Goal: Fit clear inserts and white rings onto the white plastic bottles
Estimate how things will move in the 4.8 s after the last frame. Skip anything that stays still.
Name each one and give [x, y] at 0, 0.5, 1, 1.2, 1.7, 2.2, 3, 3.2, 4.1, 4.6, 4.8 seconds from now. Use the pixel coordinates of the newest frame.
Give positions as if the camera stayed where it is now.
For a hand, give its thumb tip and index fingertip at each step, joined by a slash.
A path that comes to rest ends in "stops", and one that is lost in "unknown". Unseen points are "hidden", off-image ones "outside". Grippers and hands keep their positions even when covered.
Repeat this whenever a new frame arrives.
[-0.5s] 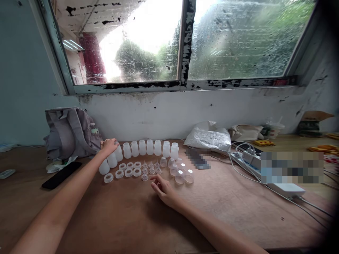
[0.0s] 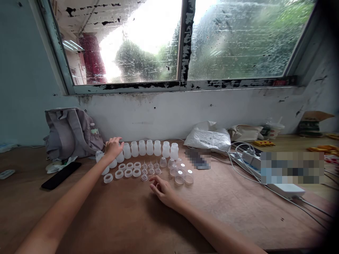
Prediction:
white screw ring: [137, 172] [139, 173] [142, 174] [144, 177] [144, 182] [144, 182] [148, 174] [149, 174] [144, 174] [144, 174] [146, 172]
clear silicone nipple insert: [144, 177] [144, 177] [144, 179] [144, 179] [144, 181] [145, 179] [148, 174] [148, 175] [145, 173] [148, 173] [150, 170]
left hand: [124, 143]/[122, 140] [140, 175]/[140, 174] [144, 178]/[142, 170] [146, 181]/[145, 173] [149, 188]/[148, 178] [144, 177]/[145, 178] [145, 175]/[148, 172] [146, 176]/[149, 173] [142, 176]/[144, 172] [135, 161]/[136, 158] [129, 149]/[127, 146]
right hand: [152, 185]/[150, 183] [150, 181]/[148, 178] [149, 182]/[147, 179] [152, 173]/[149, 172] [152, 174]/[149, 174] [152, 177]/[148, 175] [151, 174]/[153, 174] [151, 175]/[153, 174] [147, 177]/[147, 170] [150, 171]/[152, 175] [152, 170]/[153, 174]

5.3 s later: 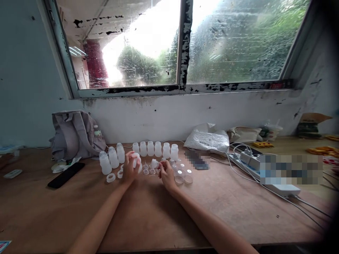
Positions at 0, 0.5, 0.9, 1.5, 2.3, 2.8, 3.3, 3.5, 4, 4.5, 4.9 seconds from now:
white plastic baby bottle: [136, 162] [149, 171] [148, 171] [147, 171] [149, 179] [150, 171] [148, 172] [149, 173] [152, 177] [155, 179] [154, 171]
white screw ring: [154, 164] [157, 161] [155, 166] [155, 168] [153, 167] [155, 166] [153, 167] [154, 168] [158, 172] [160, 174] [156, 165]
clear silicone nipple insert: [158, 164] [160, 161] [158, 164] [158, 166] [156, 163] [157, 162] [157, 165] [158, 165] [161, 170] [159, 165] [157, 161]
clear dome cap: hidden hidden hidden hidden hidden hidden [169, 164] [166, 160] [161, 170] [162, 173] [157, 161]
left hand: [138, 160]/[138, 158] [154, 177]/[149, 164] [152, 175]/[148, 164] [150, 177]/[148, 165] [151, 172]/[155, 175] [155, 176]/[151, 165] [152, 176]/[149, 165] [153, 178]/[150, 166] [156, 184]/[154, 171] [160, 185]/[157, 171] [158, 179]/[155, 168]
right hand: [160, 163]/[160, 165] [163, 160]/[162, 160] [161, 163]/[158, 163] [159, 163]/[160, 167] [156, 165]/[152, 162] [160, 165]/[158, 162] [170, 159]/[170, 160] [170, 153]/[168, 157] [164, 162]/[159, 168] [165, 164]/[162, 170] [166, 157]/[161, 159]

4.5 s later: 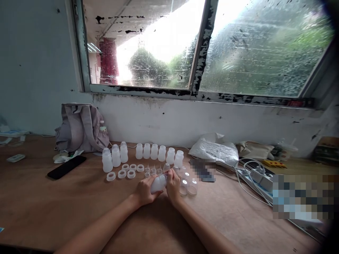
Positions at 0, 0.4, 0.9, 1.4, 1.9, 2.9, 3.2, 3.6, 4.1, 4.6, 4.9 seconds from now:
white plastic baby bottle: [158, 184] [158, 176] [158, 176] [135, 149] stops
white screw ring: [164, 180] [160, 169] [157, 168] [134, 143] [133, 144] stops
white screw ring: [131, 174] [131, 174] [131, 174] [131, 174] [131, 174] [153, 179] [152, 185] [152, 185] [157, 177] stops
clear silicone nipple insert: [163, 169] [162, 165] hidden hidden hidden [132, 142] stops
clear silicone nipple insert: hidden hidden hidden [161, 175] [161, 175] [161, 175] [151, 186] [152, 184] [156, 176] [157, 178] [157, 179]
clear dome cap: [166, 179] [162, 166] [158, 164] [134, 139] [134, 140] stops
left hand: [161, 191]/[160, 176] [160, 184]/[158, 172] [159, 166]/[160, 161] [136, 140]/[134, 137] [137, 142]/[136, 138] [153, 183]/[153, 175] [153, 189]/[154, 179] [154, 188]/[155, 180] [156, 171]/[156, 174] [156, 176]/[159, 175] [153, 179]/[158, 177]
right hand: [170, 170]/[166, 175] [172, 162]/[166, 163] [169, 166]/[165, 168] [166, 168]/[164, 170] [165, 171]/[164, 170] [161, 181]/[157, 177] [162, 181]/[157, 177] [162, 181]/[157, 177] [160, 177]/[158, 173] [161, 178]/[162, 177] [160, 180]/[162, 179]

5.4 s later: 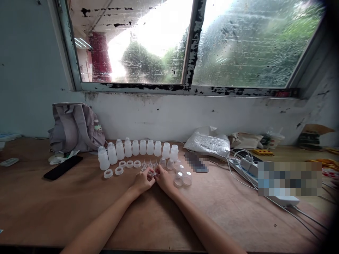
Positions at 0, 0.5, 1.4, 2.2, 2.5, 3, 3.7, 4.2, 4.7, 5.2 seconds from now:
white plastic baby bottle: [136, 147] [136, 147] [136, 150] [148, 167] [147, 169] [149, 170] [148, 172] [155, 181] [156, 180] [151, 170]
white screw ring: [152, 174] [149, 169] [154, 167] [156, 164] [155, 165] [156, 168] [155, 165] [161, 172] [160, 171] [155, 164]
clear silicone nipple insert: [152, 174] [151, 168] [157, 166] [159, 162] [159, 163] [160, 167] [158, 162] stops
left hand: [154, 179]/[155, 174] [147, 170]/[150, 168] [138, 149]/[137, 147] [150, 172]/[148, 161] [149, 172]/[148, 161] [150, 175]/[151, 164] [151, 171]/[152, 166] [159, 178]/[161, 175] [163, 180]/[161, 174] [155, 175]/[152, 165]
right hand: [158, 175]/[157, 173] [154, 167]/[152, 171] [160, 164]/[160, 170] [163, 161]/[162, 162] [161, 162]/[161, 164] [161, 162]/[166, 171] [161, 161]/[158, 162] [160, 162]/[158, 165] [158, 163]/[158, 165] [181, 178]/[176, 172]

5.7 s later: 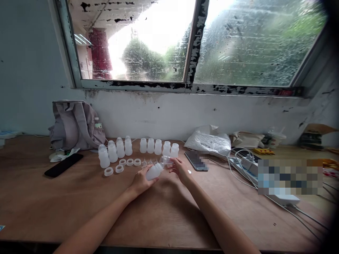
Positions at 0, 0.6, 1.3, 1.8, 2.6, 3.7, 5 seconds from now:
white plastic baby bottle: [153, 172] [152, 173] [157, 178] [157, 171] [154, 171] [154, 173] [136, 146]
white screw ring: [158, 168] [159, 169] [163, 175] [161, 166] [154, 163] [155, 164] hidden
clear silicone nipple insert: [162, 165] [163, 166] [163, 164] [164, 163] [154, 160] [155, 161] hidden
clear dome cap: [166, 162] [166, 164] [167, 174] [163, 164] [154, 160] [155, 161] [136, 137]
left hand: [157, 178]/[155, 166] [156, 179]/[153, 166] [160, 185]/[157, 173] [156, 176]/[156, 165] [157, 185]/[153, 166] [155, 165]/[156, 157] [138, 138]/[136, 137]
right hand: [170, 158]/[170, 159] [171, 160]/[168, 161] [167, 168]/[166, 171] [167, 164]/[165, 162] [154, 179]/[156, 170] [152, 183]/[153, 168] [158, 174]/[158, 163]

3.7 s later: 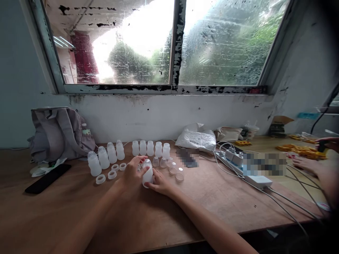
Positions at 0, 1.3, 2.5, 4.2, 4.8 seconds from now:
white plastic baby bottle: [148, 175] [128, 150] stops
white screw ring: [148, 166] hidden [128, 143] stops
clear silicone nipple insert: [148, 162] hidden [128, 140] stops
clear dome cap: [148, 162] [127, 141] stops
left hand: [148, 167]/[148, 158] [130, 142]/[127, 140] [111, 174]/[110, 168] unknown
right hand: [146, 184]/[146, 170] [152, 175]/[151, 165] [147, 171]/[146, 169] unknown

